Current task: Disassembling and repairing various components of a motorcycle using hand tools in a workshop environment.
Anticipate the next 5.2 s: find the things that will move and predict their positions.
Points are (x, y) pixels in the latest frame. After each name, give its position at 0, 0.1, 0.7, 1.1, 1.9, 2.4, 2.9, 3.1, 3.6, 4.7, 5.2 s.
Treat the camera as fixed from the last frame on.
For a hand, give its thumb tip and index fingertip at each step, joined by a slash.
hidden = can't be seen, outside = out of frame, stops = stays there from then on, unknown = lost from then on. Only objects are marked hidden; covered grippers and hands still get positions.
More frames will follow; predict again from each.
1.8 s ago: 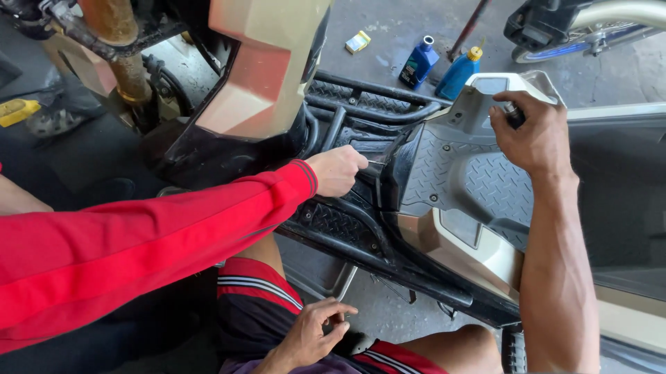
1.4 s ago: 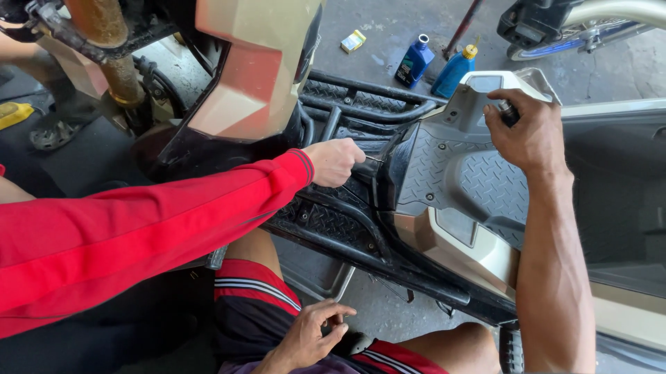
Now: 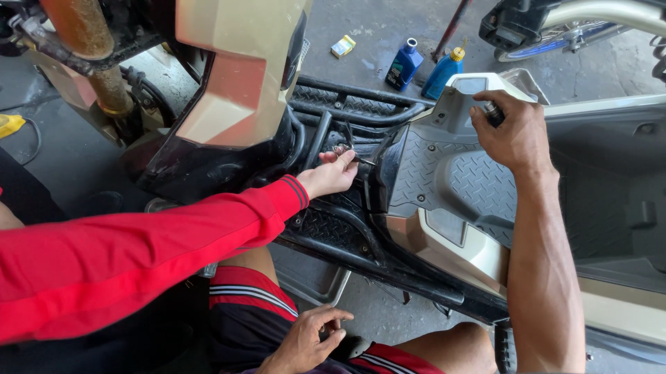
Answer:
black-handled screwdriver: (492, 112) (492, 112) (492, 114) (490, 114) (493, 116) (494, 118) (500, 120) (499, 120) (496, 121) (510, 108) (394, 167)
hinged fuel cap cover: (386, 168) (386, 168) (386, 168) (386, 168) (354, 141) (342, 138) (340, 141) (339, 141) (343, 141) (309, 137) (301, 139)
left hand: (344, 331)/(353, 319) (345, 331)/(354, 319) (345, 331)/(355, 319) (345, 332)/(356, 319) (357, 227)/(362, 195) (354, 219)/(357, 189) (362, 222)/(364, 193) (362, 223)/(364, 194) (362, 227)/(369, 195) (341, 210)/(333, 179) (369, 202)/(382, 179)
right hand: (474, 110)/(476, 96) (474, 109)/(476, 96) (472, 110)/(475, 96) (471, 110)/(474, 97) (476, 107)/(476, 97) (474, 115)/(476, 101) (478, 120)/(480, 107) (476, 119)/(478, 107) (474, 121)/(476, 105) (512, 103)/(501, 65) (381, 162)/(392, 147)

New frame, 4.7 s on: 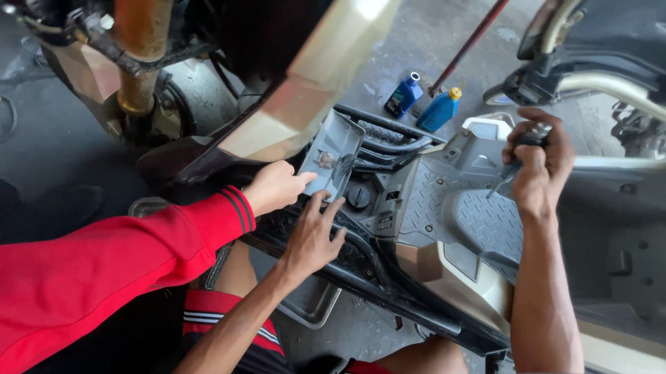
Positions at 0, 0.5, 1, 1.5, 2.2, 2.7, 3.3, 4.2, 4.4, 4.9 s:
black-handled screwdriver: (520, 156) (403, 194) (402, 195) (389, 202) (380, 219) (378, 219) (368, 215) (383, 200) (388, 205) (387, 204)
left hand: (346, 229)/(342, 198) (370, 223)/(385, 203) (379, 221)/(384, 219) (374, 221)/(378, 221) (377, 228)/(381, 225) (375, 227)/(378, 223) (380, 217)/(373, 224) (376, 216)/(367, 215) (379, 215)/(363, 215) (365, 220)/(372, 221)
right hand: (522, 151)/(516, 117) (397, 188)/(408, 176) (391, 190)/(406, 176) (373, 196)/(399, 191) (401, 221)/(410, 224) (400, 217)/(406, 223) (378, 201)/(370, 192) (375, 168)/(363, 193) (387, 189)/(396, 177) (391, 185)/(388, 176)

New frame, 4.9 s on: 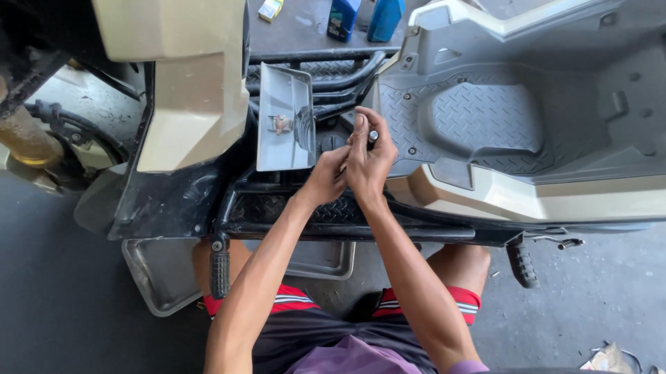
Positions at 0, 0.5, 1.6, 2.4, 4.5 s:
black-handled screwdriver: (370, 138) (369, 134) (377, 133) (386, 131) (370, 130)
left hand: (355, 163)/(363, 160) (356, 157)/(357, 167) (388, 155)/(373, 159) (379, 146)/(371, 158) (402, 150)/(388, 160)
right hand: (366, 118)/(360, 110) (348, 129)/(334, 130) (340, 108)/(358, 127) (358, 115)/(366, 141) (344, 120)/(342, 115)

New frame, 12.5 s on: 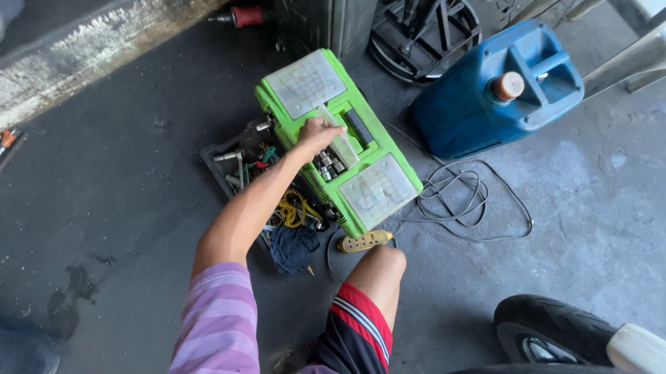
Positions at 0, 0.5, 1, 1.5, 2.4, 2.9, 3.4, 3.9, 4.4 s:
green-lidded toolbox: (338, 140) (336, 140) (337, 139) (332, 141) (331, 138) (332, 137) (323, 119) (345, 119) (351, 116)
small metal socket bit: hidden hidden hidden (276, 272) (296, 294) hidden hidden hidden hidden
left hand: (346, 132)/(336, 135) (316, 156)/(302, 157) (312, 159)/(298, 158) (291, 268)/(291, 269) (309, 291)/(309, 292) (342, 219)/(321, 195) (392, 194)/(383, 149) (358, 209)/(361, 194) (355, 200)/(354, 201)

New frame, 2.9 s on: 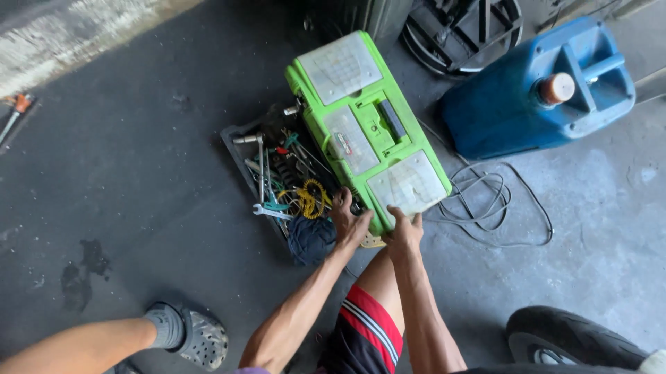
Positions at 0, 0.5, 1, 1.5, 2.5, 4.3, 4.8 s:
green-lidded toolbox: (367, 130) (366, 111) (387, 113) (394, 111) (393, 106) (409, 106) (436, 117)
left hand: (371, 216)/(349, 190) (434, 198)/(429, 149) (381, 205)/(384, 190) (378, 195)/(376, 197) (395, 194)/(398, 204) (417, 193)/(414, 185) unknown
right hand: (389, 201)/(420, 209) (422, 191)/(459, 154) (455, 172)/(473, 140) (460, 170)/(479, 139) (463, 169)/(482, 139) (472, 191)/(498, 156) (461, 174)/(480, 144)

